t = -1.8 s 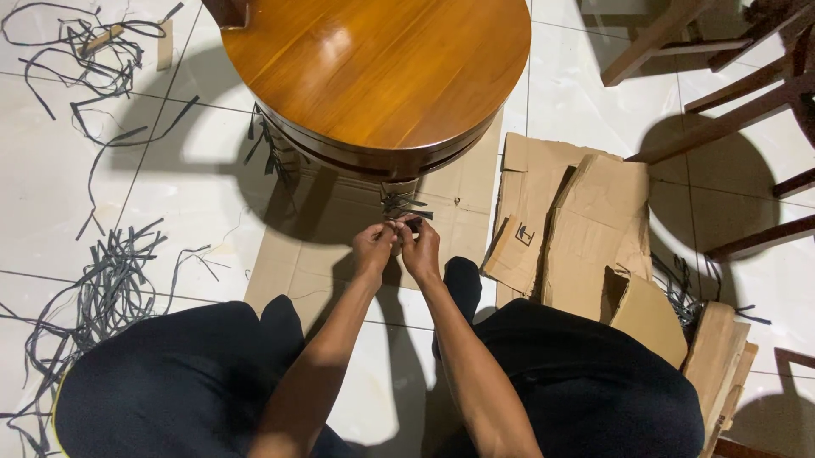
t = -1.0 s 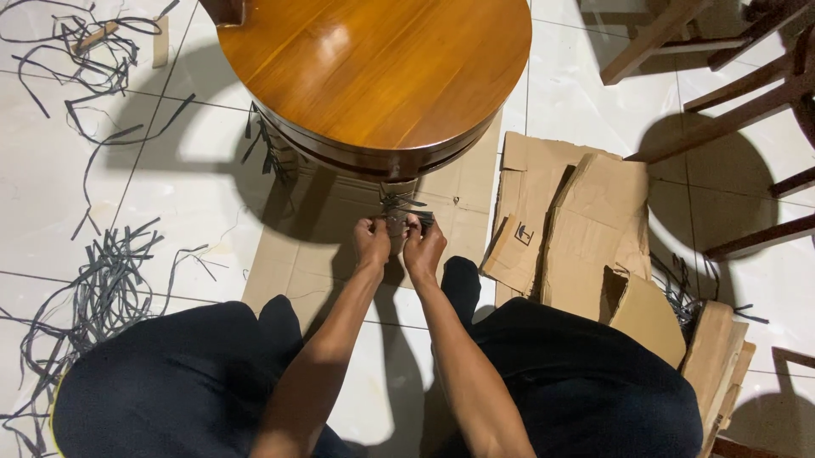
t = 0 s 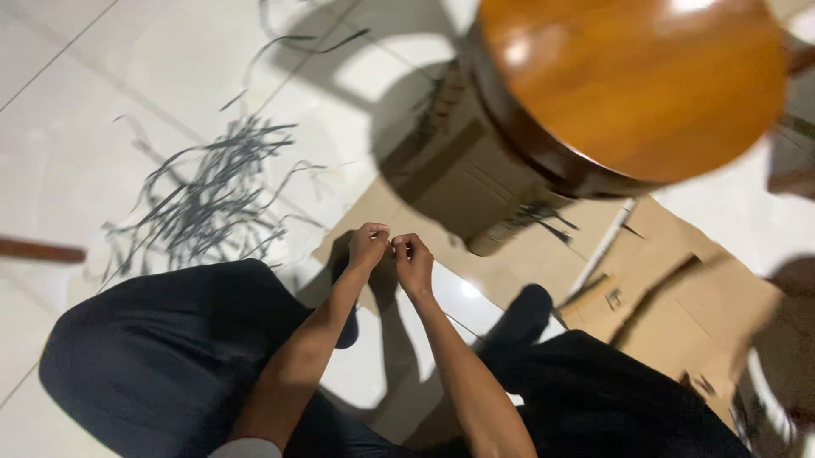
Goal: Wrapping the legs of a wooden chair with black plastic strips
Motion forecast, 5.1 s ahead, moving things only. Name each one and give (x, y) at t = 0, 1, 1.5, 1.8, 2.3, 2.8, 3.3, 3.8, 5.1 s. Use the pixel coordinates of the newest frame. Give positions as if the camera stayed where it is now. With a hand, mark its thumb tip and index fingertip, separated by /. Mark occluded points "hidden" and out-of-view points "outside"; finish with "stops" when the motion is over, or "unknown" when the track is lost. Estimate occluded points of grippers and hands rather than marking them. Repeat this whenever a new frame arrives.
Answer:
black plastic strip: hidden (291, 142) (451, 239) (484, 258) (510, 231) (510, 231) (504, 245) stops
left hand: (387, 232)/(386, 229) (305, 168)/(304, 156) (448, 241)/(455, 235) (455, 248)/(461, 246) (480, 221)/(475, 225) (482, 220)/(476, 233) (492, 236)/(496, 241) (500, 252)/(501, 256) (486, 245)/(488, 243)
right hand: (398, 240)/(392, 245) (370, 225)/(363, 229) (476, 222)/(469, 216) (534, 265)/(538, 254) (541, 230)/(536, 224) (537, 243)/(531, 242) (518, 246)/(511, 243) (509, 238)/(507, 234) (523, 247)/(520, 246)

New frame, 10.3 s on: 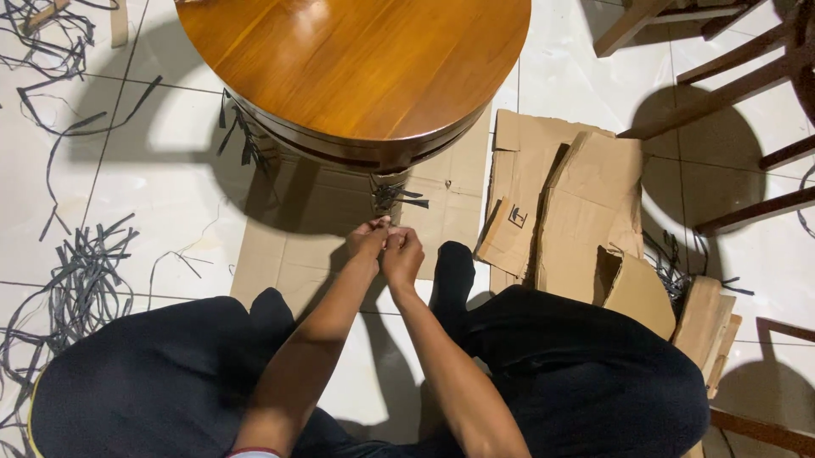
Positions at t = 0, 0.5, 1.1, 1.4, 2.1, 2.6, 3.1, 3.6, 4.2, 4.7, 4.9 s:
left hand: (386, 224)/(385, 222) (394, 222)/(387, 224) (392, 228)/(384, 228) (387, 225)/(378, 229) (389, 224)/(382, 225) (389, 226)/(388, 229) (387, 224)/(388, 231) (384, 224)/(378, 229) (381, 228)/(385, 227) (373, 230)/(378, 231) (369, 231)/(375, 231)
right hand: (395, 234)/(389, 235) (395, 232)/(396, 223) (394, 233)/(405, 210) (401, 225)/(397, 219) (399, 230)/(397, 230) (400, 228)/(395, 224) (395, 226)/(389, 226) (389, 231)/(386, 228) (390, 230)/(387, 226) (400, 221)/(397, 226) (402, 220)/(397, 226)

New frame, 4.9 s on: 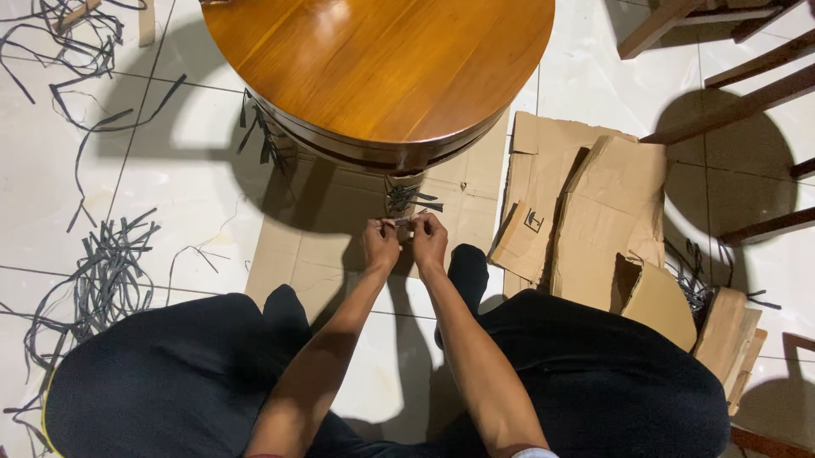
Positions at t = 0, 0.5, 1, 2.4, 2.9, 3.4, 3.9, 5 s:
black plastic strip: (402, 224) (417, 216) (417, 216) hidden hidden hidden hidden hidden
black plastic strip: hidden hidden hidden (129, 336) (304, 253) (413, 223) (423, 238) (410, 244)
left hand: (384, 226)/(390, 226) (387, 243)/(386, 240) (326, 273)/(328, 270) (126, 335)/(119, 327) (308, 242)/(287, 229) (410, 224)/(380, 204) (415, 238)/(412, 233) (408, 219)/(399, 222)
right hand: (416, 216)/(411, 221) (413, 253)/(410, 264) (350, 262)/(347, 265) (264, 301)/(258, 305) (312, 265)/(298, 266) (448, 250)/(450, 249) (447, 231)/(442, 232) (410, 241)/(430, 214)

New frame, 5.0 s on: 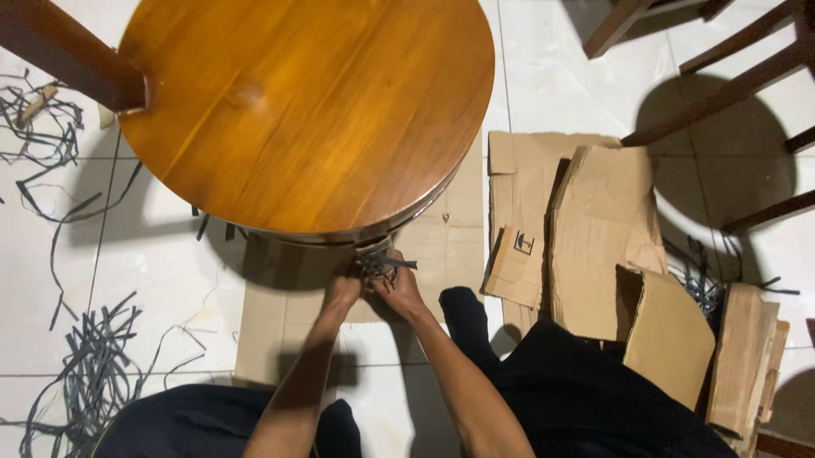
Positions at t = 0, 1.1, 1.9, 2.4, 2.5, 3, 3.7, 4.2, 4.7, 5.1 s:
left hand: (365, 256)/(360, 258) (355, 258)/(349, 269) (362, 286)/(370, 288) (369, 296)/(372, 299) (370, 296)/(373, 299) (378, 300)/(376, 299) (364, 305)/(369, 301) (369, 286)/(365, 287) (349, 278)/(362, 275) (369, 277)/(368, 282)
right hand: (367, 283)/(384, 249) (377, 282)/(396, 259) (379, 286)/(376, 286) (375, 285)/(374, 285) (375, 284)/(375, 285) (377, 282)/(377, 283) (373, 284)/(376, 286) (382, 290)/(378, 280) (381, 287)/(380, 293) (378, 291)/(376, 295)

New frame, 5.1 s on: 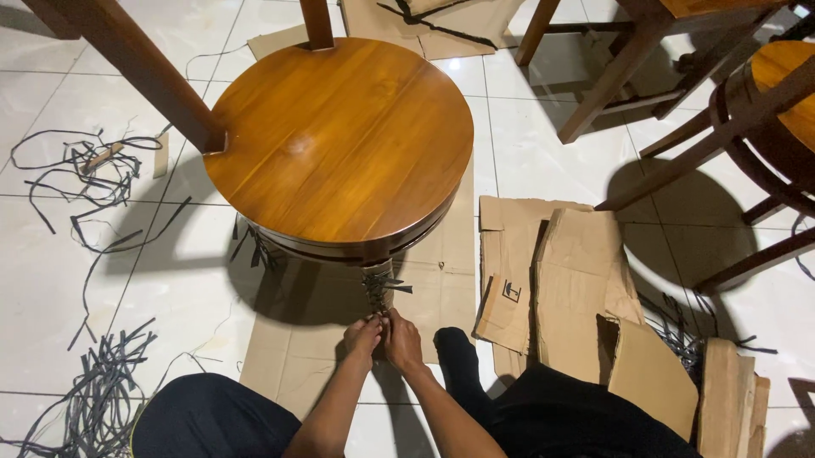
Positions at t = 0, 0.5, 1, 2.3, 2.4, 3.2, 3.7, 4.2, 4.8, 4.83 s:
left hand: (379, 316)/(377, 321) (382, 316)/(375, 319) (380, 320)/(381, 317) (363, 325)/(364, 334) (366, 330)/(366, 341) (374, 321)/(372, 332) (376, 323)/(375, 332) (379, 318)/(380, 321) stops
right hand: (388, 320)/(386, 324) (388, 318)/(390, 313) (383, 328)/(387, 315) (402, 312)/(405, 316) (404, 311)/(405, 315) (401, 314)/(403, 320) (403, 311)/(402, 317) (395, 326)/(392, 333) stops

